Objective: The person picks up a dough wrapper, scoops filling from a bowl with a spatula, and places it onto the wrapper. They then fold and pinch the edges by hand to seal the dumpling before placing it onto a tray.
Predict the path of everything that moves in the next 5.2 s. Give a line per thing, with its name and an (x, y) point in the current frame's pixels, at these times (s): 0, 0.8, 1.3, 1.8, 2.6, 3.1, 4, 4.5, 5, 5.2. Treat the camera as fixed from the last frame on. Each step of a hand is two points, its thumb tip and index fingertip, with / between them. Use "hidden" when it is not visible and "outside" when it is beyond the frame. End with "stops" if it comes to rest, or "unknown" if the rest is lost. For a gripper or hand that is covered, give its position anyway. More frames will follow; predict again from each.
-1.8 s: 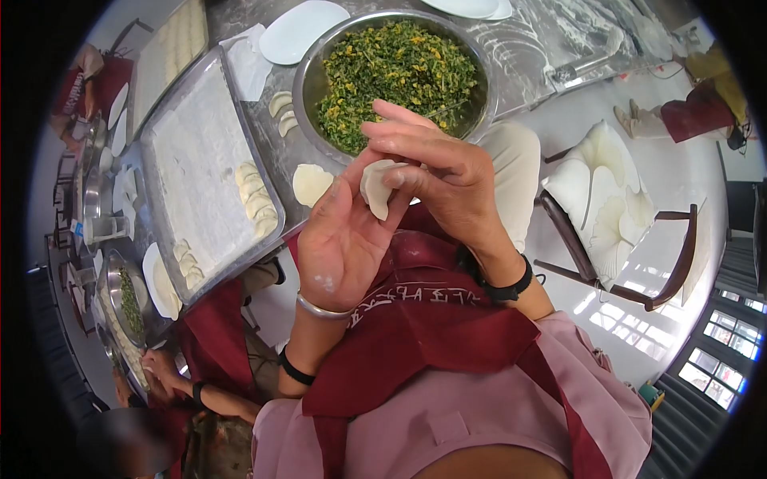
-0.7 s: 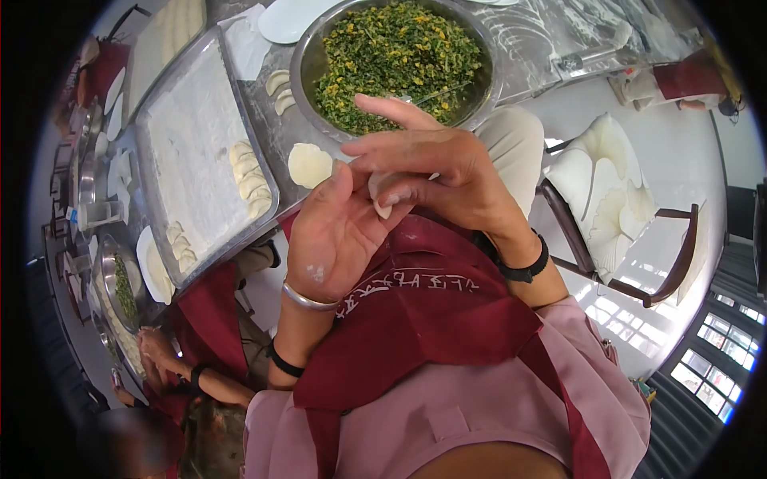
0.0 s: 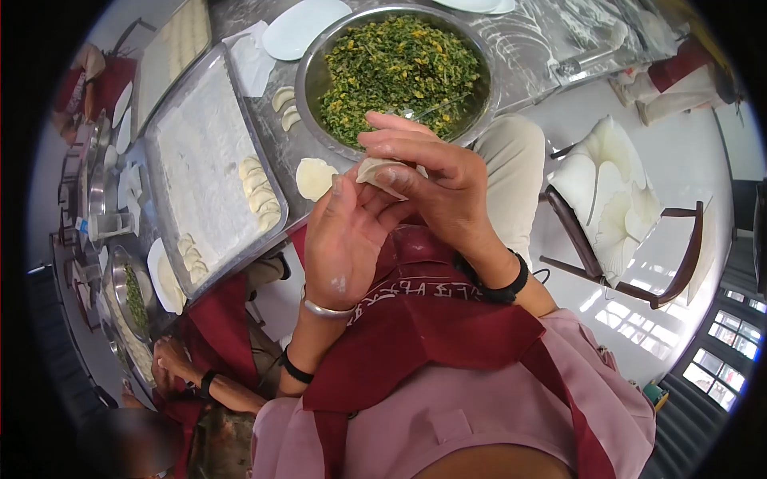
crescent dumpling: (381, 174) (368, 183) (353, 187) (338, 190) (246, 166) (242, 148) stops
crescent dumpling: (290, 117) (290, 117) (290, 117) (290, 117) (290, 117) (290, 117) (290, 117) (290, 130) (290, 149) (299, 166)
left hand: (331, 177)/(382, 152) (340, 178)/(388, 172) (312, 179)/(367, 166) (300, 177)/(354, 156) (251, 172)/(253, 147) (240, 153)/(241, 136) (246, 143)/(245, 127) (291, 121)/(290, 116) (284, 158)/(292, 138) (295, 170)/(302, 138)
right hand: (381, 174)/(376, 153) (371, 184)/(369, 176) (352, 208)/(333, 182) (352, 197)/(330, 163) (423, 187)/(411, 167) (446, 209)/(435, 194) (443, 212)/(433, 197) (442, 217)/(434, 202) (406, 194)/(391, 174) (352, 182)/(346, 130)

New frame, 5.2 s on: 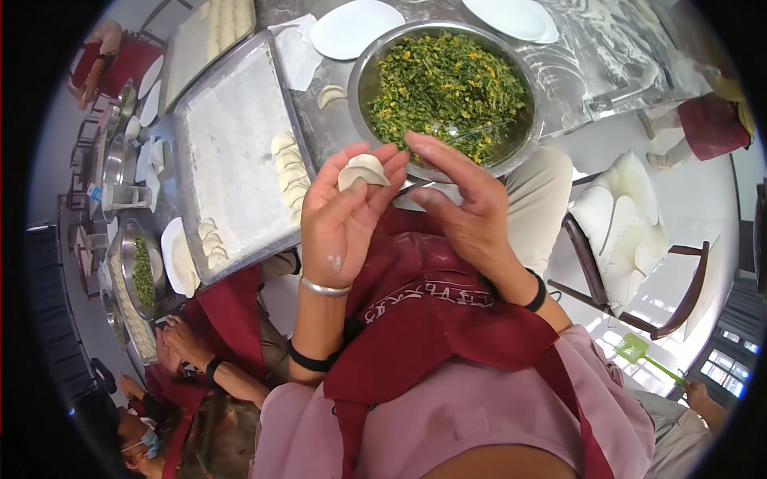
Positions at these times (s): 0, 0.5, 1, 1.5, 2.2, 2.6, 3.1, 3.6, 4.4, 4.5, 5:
crescent dumpling: (362, 172) (405, 190) (346, 178) (264, 122) (283, 125) (282, 132) stops
left hand: (358, 176)/(365, 145) (349, 177)/(406, 147) (351, 179)/(356, 149) (265, 127)/(266, 112) (281, 128)/(284, 116) (272, 138)/(271, 132) (280, 145)/(277, 139) (266, 131)/(264, 123) (300, 122)/(296, 110) (326, 114)/(319, 97) (331, 96)/(333, 88)
right hand: (412, 195)/(416, 146) (416, 186)/(420, 168) (436, 191)/(427, 170) (472, 233)/(464, 223) (471, 230)/(462, 223) (467, 231)/(458, 224) (462, 232)/(455, 226) (463, 232)/(455, 226) (453, 234)/(443, 226) (449, 235)/(440, 226) (489, 235)/(481, 227)

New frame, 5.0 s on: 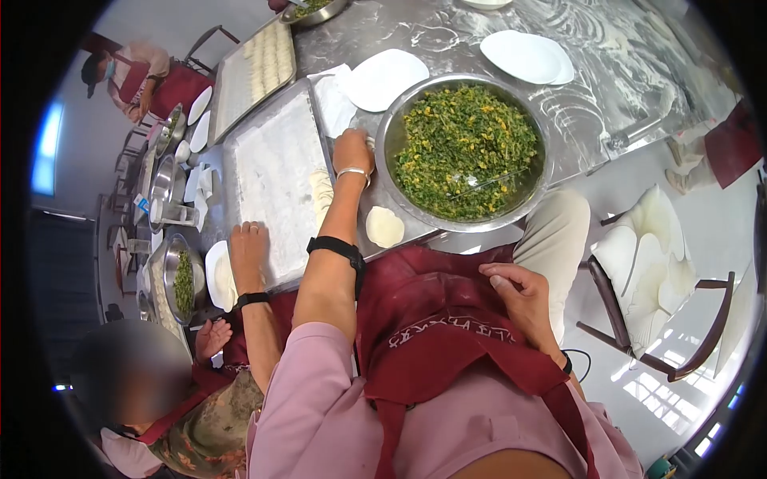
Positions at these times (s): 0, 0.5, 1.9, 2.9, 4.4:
crescent dumpling: (369, 141) (313, 139) (320, 165) stops
round dough wrapper: (385, 226) (385, 226) (385, 226) (378, 240) (426, 295)
left hand: (364, 146)/(366, 139) (311, 144)/(310, 135) (311, 164)/(315, 154) (369, 256)/(388, 256) (418, 290)/(417, 262)
right hand: (495, 279)/(488, 271) (479, 281)/(471, 276) (471, 280)/(463, 275) (390, 249)/(377, 230) (425, 273)/(424, 276)

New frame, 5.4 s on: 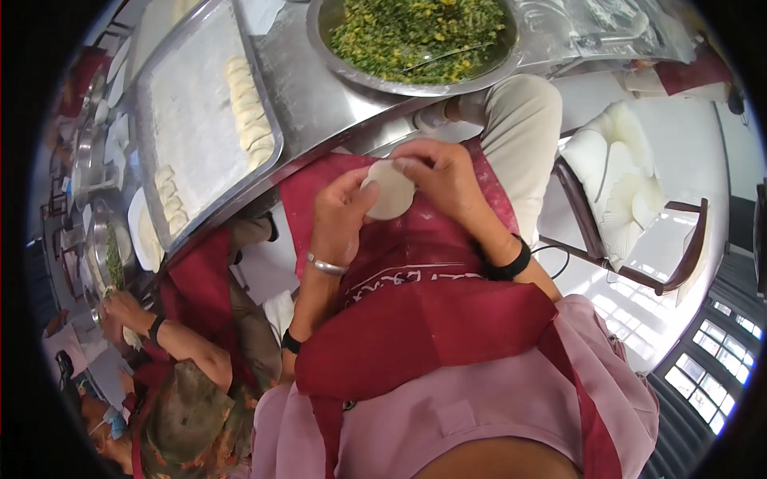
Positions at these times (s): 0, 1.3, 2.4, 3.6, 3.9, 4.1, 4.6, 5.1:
round dough wrapper: (388, 189) (387, 193) (370, 100) (326, 78) (308, 62) (330, 41) (358, 16) (369, 24)
flat metal spatula: (451, 54) (438, 58) hidden (427, 32) (425, 24) (435, 16) (394, 29) (435, 35)
left hand: (375, 187)/(383, 174) (384, 190)/(394, 180) (360, 103)/(379, 84) (307, 80)/(329, 59) (290, 63)/(309, 41) (312, 39)/(330, 23) (313, 7)/outside (323, 15)/(362, 5)
right hand: (397, 165)/(394, 159) (482, 62)/(481, 64) (408, 16)/(406, 7) (445, 14)/(436, 19) (458, 9)/(446, 12) outside/(457, 2) (432, 50)/(419, 29) (482, 17)/(465, 17)

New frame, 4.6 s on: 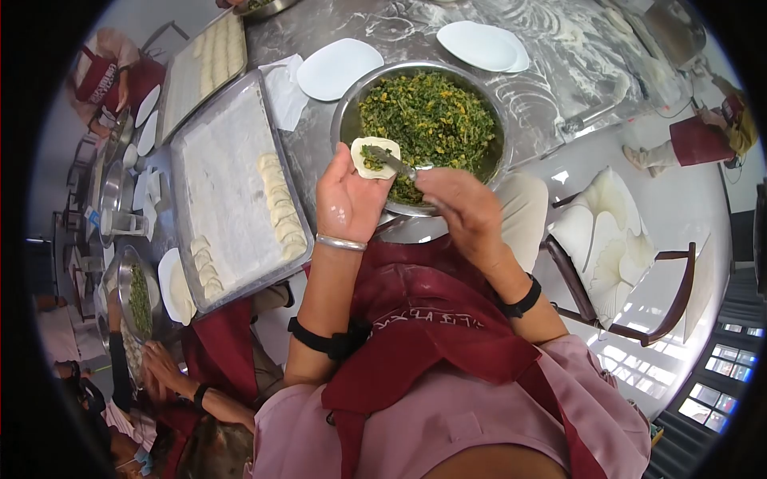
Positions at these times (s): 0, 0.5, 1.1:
round dough wrapper: (375, 157) (384, 168) (389, 179)
flat metal spatula: (403, 169) (434, 167) (445, 172)
left hand: (340, 143)/(368, 132) (349, 154)/(378, 143) (355, 166)/(385, 155)
right hand: (430, 194)/(421, 180) (470, 155)/(458, 153) (479, 159)/(469, 159)

